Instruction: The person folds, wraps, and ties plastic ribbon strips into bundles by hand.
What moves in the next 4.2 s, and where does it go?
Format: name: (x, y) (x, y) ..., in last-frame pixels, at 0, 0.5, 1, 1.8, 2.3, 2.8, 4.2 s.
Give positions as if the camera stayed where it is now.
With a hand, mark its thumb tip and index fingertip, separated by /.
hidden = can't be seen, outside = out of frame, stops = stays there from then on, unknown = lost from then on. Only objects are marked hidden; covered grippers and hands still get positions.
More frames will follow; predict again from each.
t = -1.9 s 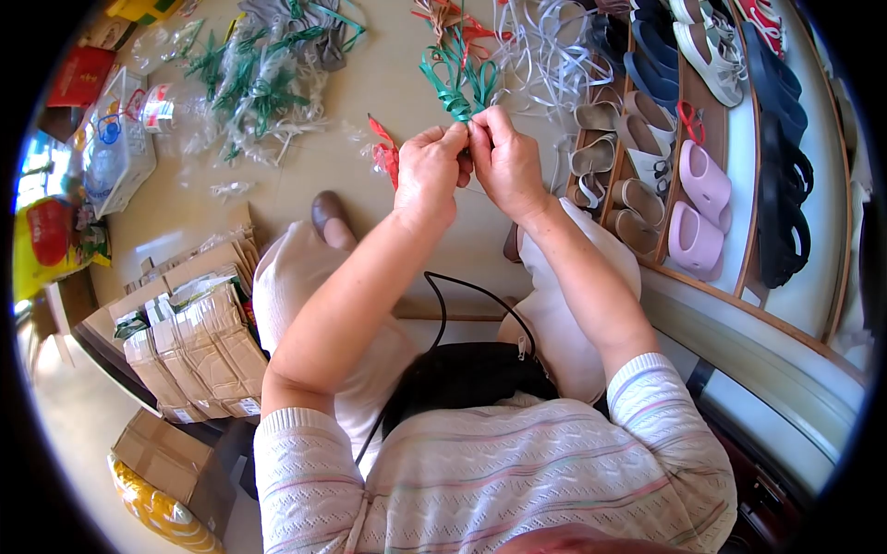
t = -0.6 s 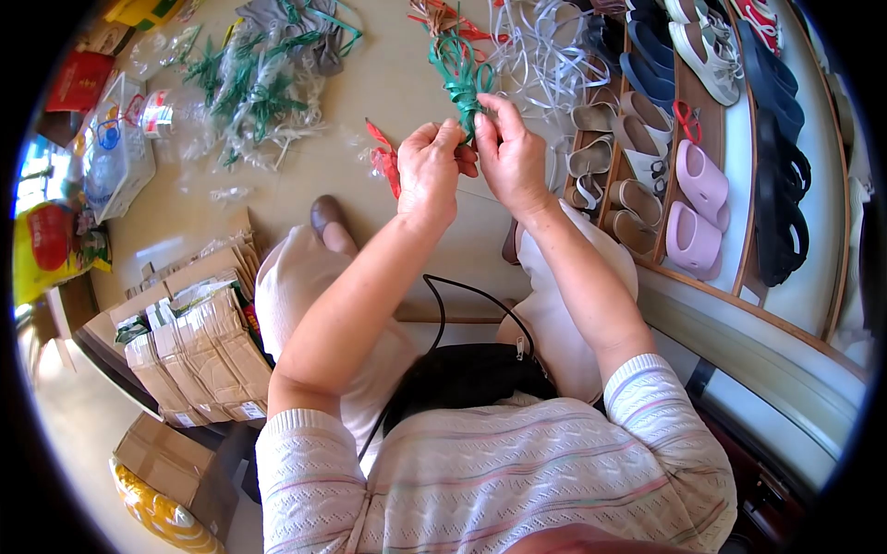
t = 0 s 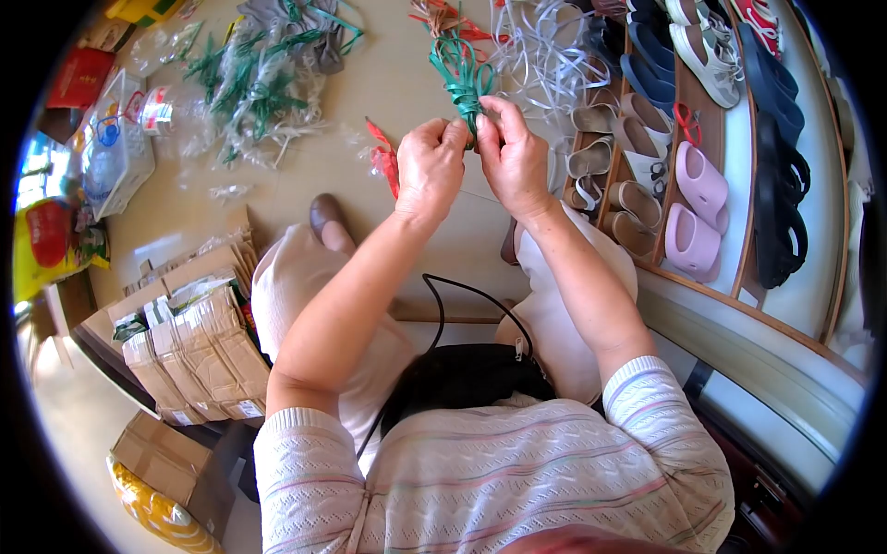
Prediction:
small looped green ribbon bundle: (466, 96) (467, 92) (466, 95) (466, 100) (444, 101) (485, 123) hidden
left hand: (464, 121)/(465, 144) (474, 115)/(475, 125) (466, 117)/(465, 124) (458, 111)/(458, 110) (464, 115)/(462, 116) (475, 157)/(468, 136) (386, 132)/(388, 111)
right hand: (481, 120)/(486, 102) (485, 118)/(487, 101) (484, 122)/(487, 104) (482, 126)/(485, 108) (476, 135)/(475, 119) (491, 142)/(491, 136) (498, 161)/(501, 170)

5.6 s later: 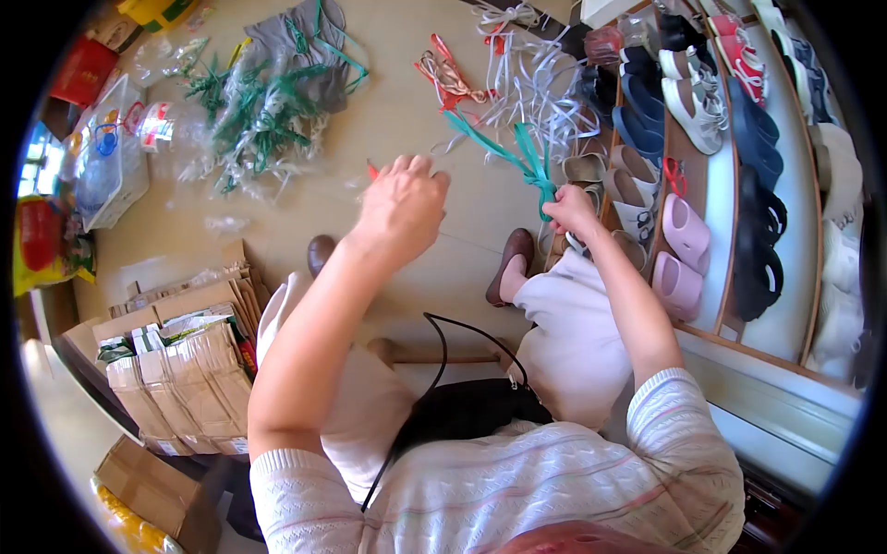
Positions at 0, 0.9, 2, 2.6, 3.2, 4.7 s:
long loosely knotted green ribbon strips: (535, 169) (573, 266) (634, 192) (501, 277) (536, 231) (634, 140)
left hand: (431, 216)/(438, 181) (514, 252)/(529, 239) (489, 234)/(495, 199) (504, 199)/(518, 187) (383, 139)/(390, 118) (296, 160)/(276, 151)
right hand: (546, 207)/(553, 210) (577, 162)/(570, 160) unknown

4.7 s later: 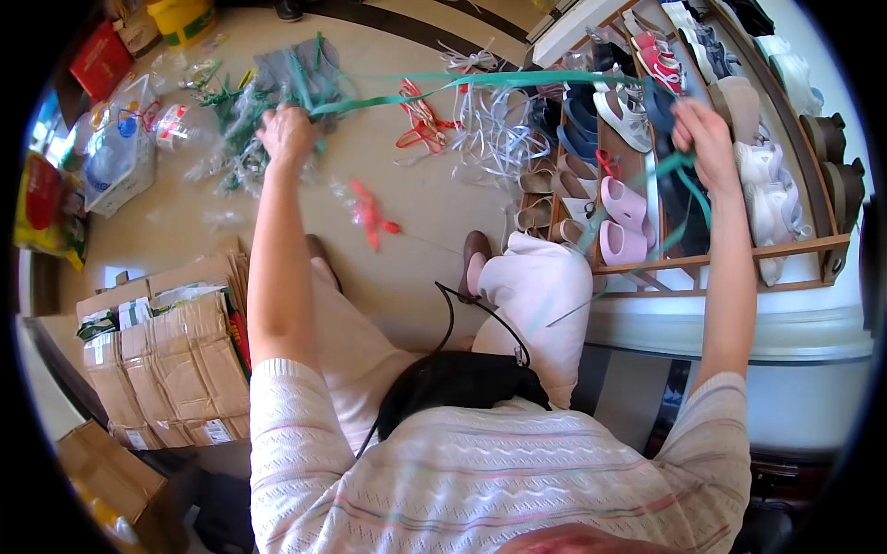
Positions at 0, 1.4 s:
long loosely knotted green ribbon strips: (534, 83) (475, 131)
left hand: (322, 126)/(306, 121) (469, 136)/(463, 124)
right hand: (680, 105)/(671, 114) (608, 54)/(594, 55)

